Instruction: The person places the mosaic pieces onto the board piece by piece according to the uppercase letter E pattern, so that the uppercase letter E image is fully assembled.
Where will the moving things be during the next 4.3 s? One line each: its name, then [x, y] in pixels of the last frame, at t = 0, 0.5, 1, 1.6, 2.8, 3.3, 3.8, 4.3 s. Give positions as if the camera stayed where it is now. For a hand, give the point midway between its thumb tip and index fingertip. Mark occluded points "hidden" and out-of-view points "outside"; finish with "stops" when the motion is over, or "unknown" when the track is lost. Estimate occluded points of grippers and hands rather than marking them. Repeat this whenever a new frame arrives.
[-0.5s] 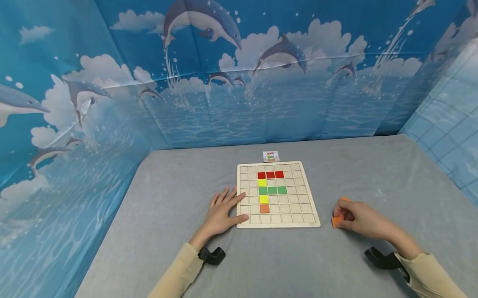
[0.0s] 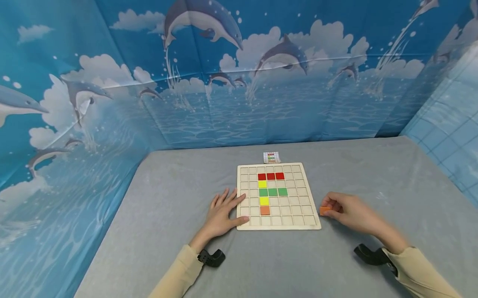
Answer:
orange square mosaic tile: [325, 210] [298, 207] [284, 208] [276, 209] stops
right hand: [329, 212] [305, 209] [292, 209] [283, 210] [283, 208] [282, 210] [282, 211] [294, 211]

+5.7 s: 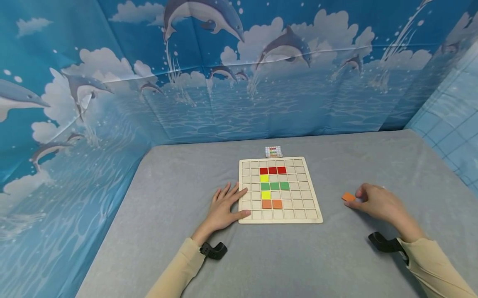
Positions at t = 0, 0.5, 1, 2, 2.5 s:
orange square mosaic tile: [348, 198] [344, 198] [338, 198] [288, 201] hidden
right hand: [359, 202] [352, 200] [342, 200] [297, 202] unknown

